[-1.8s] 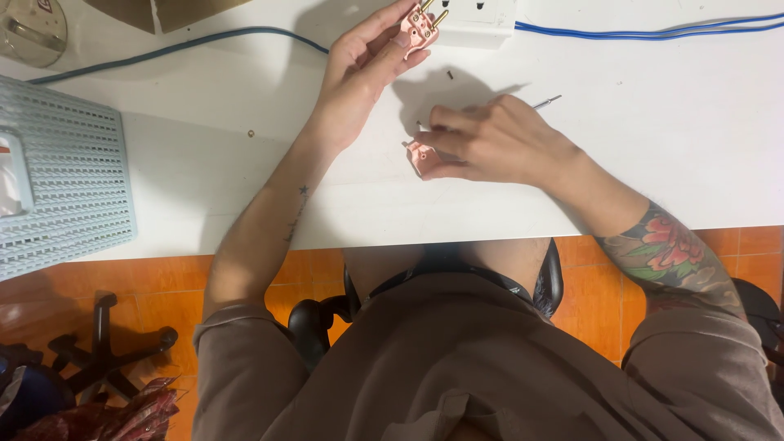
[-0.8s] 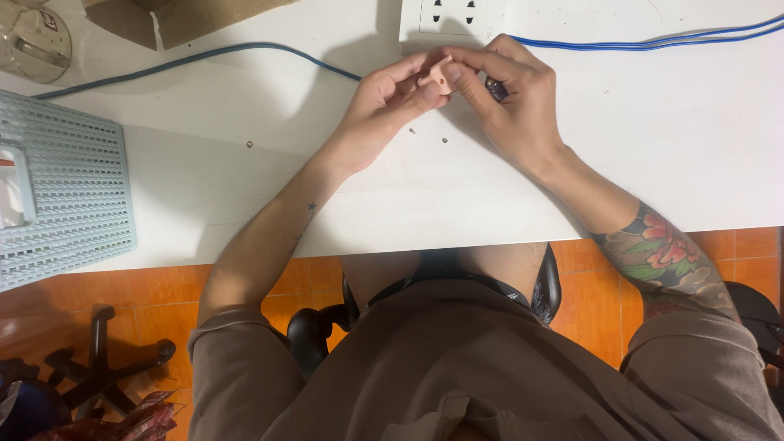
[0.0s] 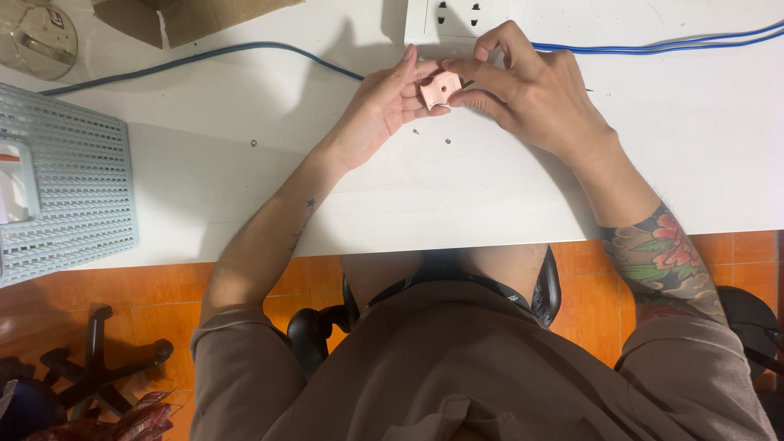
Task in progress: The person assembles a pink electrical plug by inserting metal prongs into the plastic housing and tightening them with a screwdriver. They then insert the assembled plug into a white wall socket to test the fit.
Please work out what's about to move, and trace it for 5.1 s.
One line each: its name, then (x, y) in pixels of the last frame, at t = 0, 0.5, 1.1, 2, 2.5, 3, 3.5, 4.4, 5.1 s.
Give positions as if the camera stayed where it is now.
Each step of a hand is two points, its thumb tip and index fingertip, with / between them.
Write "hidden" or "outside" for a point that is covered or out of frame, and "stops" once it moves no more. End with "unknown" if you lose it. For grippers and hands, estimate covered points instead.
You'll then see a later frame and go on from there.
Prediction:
pink plug body with brass prongs: (442, 89) (443, 90) (397, 28) (420, 49) (442, 99) (407, 61) (407, 64) (410, 68) (426, 88)
pink plug cover: (441, 88) (443, 90) (393, 31) (418, 52) (440, 97) (483, 96) hidden hidden (474, 115)
clear-handled screwdriver: (505, 61) (539, 82) (577, 104) (570, 111) (556, 109) (542, 107) (529, 104) (519, 111) (491, 82)
short metal screw: (415, 131) (415, 131) (415, 131) (415, 131) (415, 131) (415, 131) (412, 137) (405, 149) hidden
left hand: (411, 52)/(455, 61) (436, 77)/(456, 57) (387, 35)/(399, 4) (406, 51)/(419, 23) (421, 62)/(453, 89) (390, 39)/(419, 34) (394, 40)/(426, 40) (402, 47)/(428, 52) (424, 70)/(442, 85)
right hand: (453, 99)/(453, 66) (453, 98)/(448, 64) (456, 121)/(452, 121) (452, 133)/(457, 131) (444, 110)/(441, 74) (483, 113)/(484, 68) (426, 124)/(421, 126) (409, 148)/(418, 140) (443, 77)/(436, 70)

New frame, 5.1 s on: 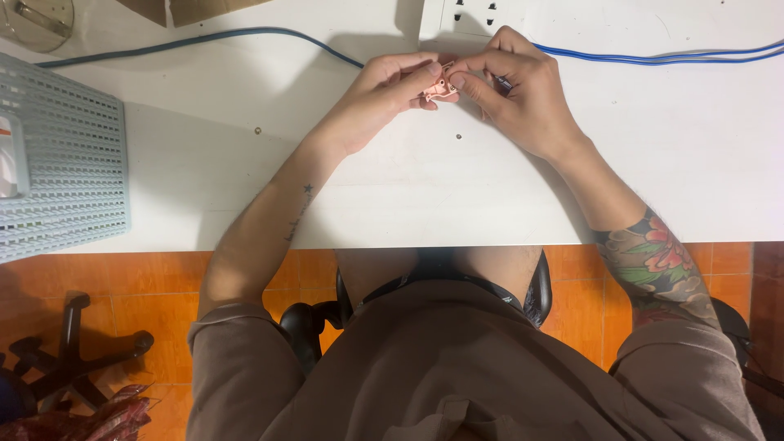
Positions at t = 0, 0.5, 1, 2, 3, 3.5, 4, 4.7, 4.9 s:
pink plug body with brass prongs: (441, 85) (444, 79) (434, 64) (453, 111) (443, 66) (458, 92) (467, 92) (420, 8) (427, 17)
pink plug cover: (486, 115) (486, 115) (493, 109) (453, 107) (442, 68) (459, 89) (467, 98) (424, 12) (430, 21)
clear-handled screwdriver: (503, 83) (508, 76) (544, 89) (598, 92) (500, 121) (506, 85) (522, 83) (569, 108) (569, 107)
left hand: (441, 66)/(457, 83) (443, 72)/(454, 51) (423, 44)/(446, 42) (453, 73)/(438, 115) (435, 75)/(449, 38) (453, 100)/(465, 69) (463, 97)/(480, 71) (410, 27)/(418, 15) (418, 34)/(425, 21)
right hand: (457, 76)/(450, 68) (454, 75)/(464, 67) (502, 112)/(509, 104) (459, 119)/(466, 82) (466, 130)/(467, 127) (463, 101)/(471, 86) (464, 78)/(463, 83) stops

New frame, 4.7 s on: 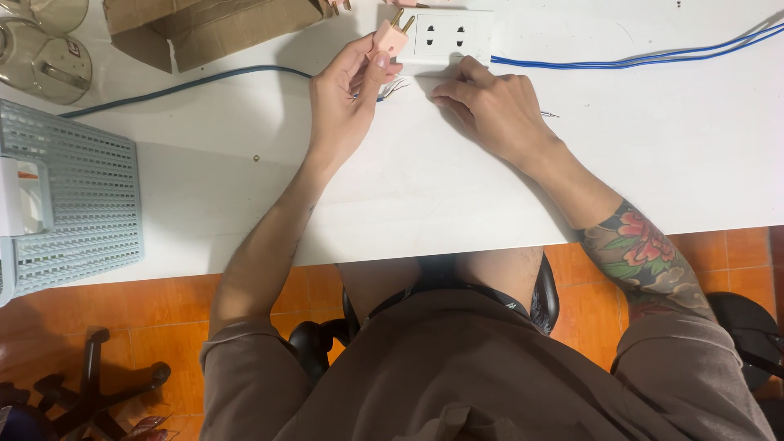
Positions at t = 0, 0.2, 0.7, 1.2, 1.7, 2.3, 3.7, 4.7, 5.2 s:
pink plug body with brass prongs: (391, 38) (398, 45) (426, 75) (428, 73) (433, 72) (383, 37) (384, 32) (397, 45) (394, 43)
pink plug cover: (392, 42) (399, 49) (428, 77) (429, 75) (435, 75) (385, 40) (387, 35) (399, 49) (396, 49)
clear-handled screwdriver: (544, 114) (543, 113) (526, 101) (506, 88) (485, 73) (489, 38) (444, 56) (446, 74) (449, 85)
left hand: (382, 55)/(390, 44) (390, 60)/(398, 48) (423, 87)/(437, 77) (422, 95)/(429, 65) (423, 90)/(433, 74) (374, 49)/(387, 38) (379, 57)/(373, 41) (393, 75)/(386, 59) (390, 73)/(385, 57)
right hand: (445, 94)/(438, 93) (441, 96)/(442, 95) (436, 86)/(434, 85) (436, 85)/(440, 79) (435, 82)/(464, 56) (495, 49)/(529, 44) (455, 64)/(453, 57) (445, 71)/(433, 69) (437, 91)/(447, 74)

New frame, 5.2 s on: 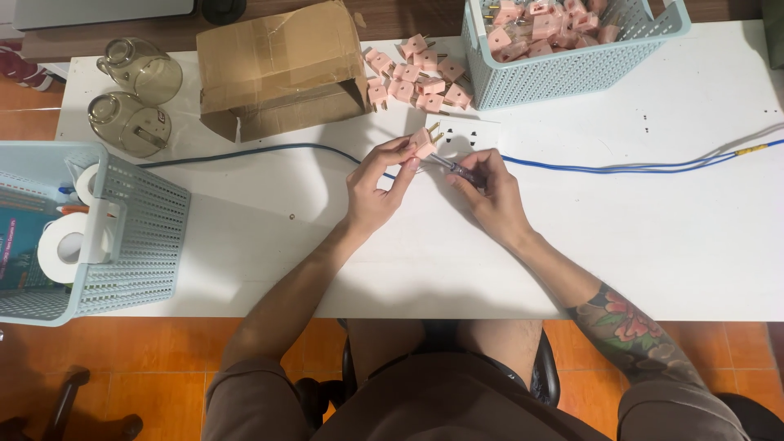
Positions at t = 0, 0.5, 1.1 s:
pink plug body with brass prongs: (423, 142) (420, 141) (416, 164)
pink plug cover: (424, 146) (421, 144) (417, 166)
clear-handled screwdriver: (462, 173) (451, 169) (445, 182)
left hand: (417, 162)/(414, 151) (413, 157)/(413, 148) (403, 180)/(402, 175)
right hand: (452, 177)/(460, 165) (450, 179)/(455, 170) (448, 188)/(443, 190)

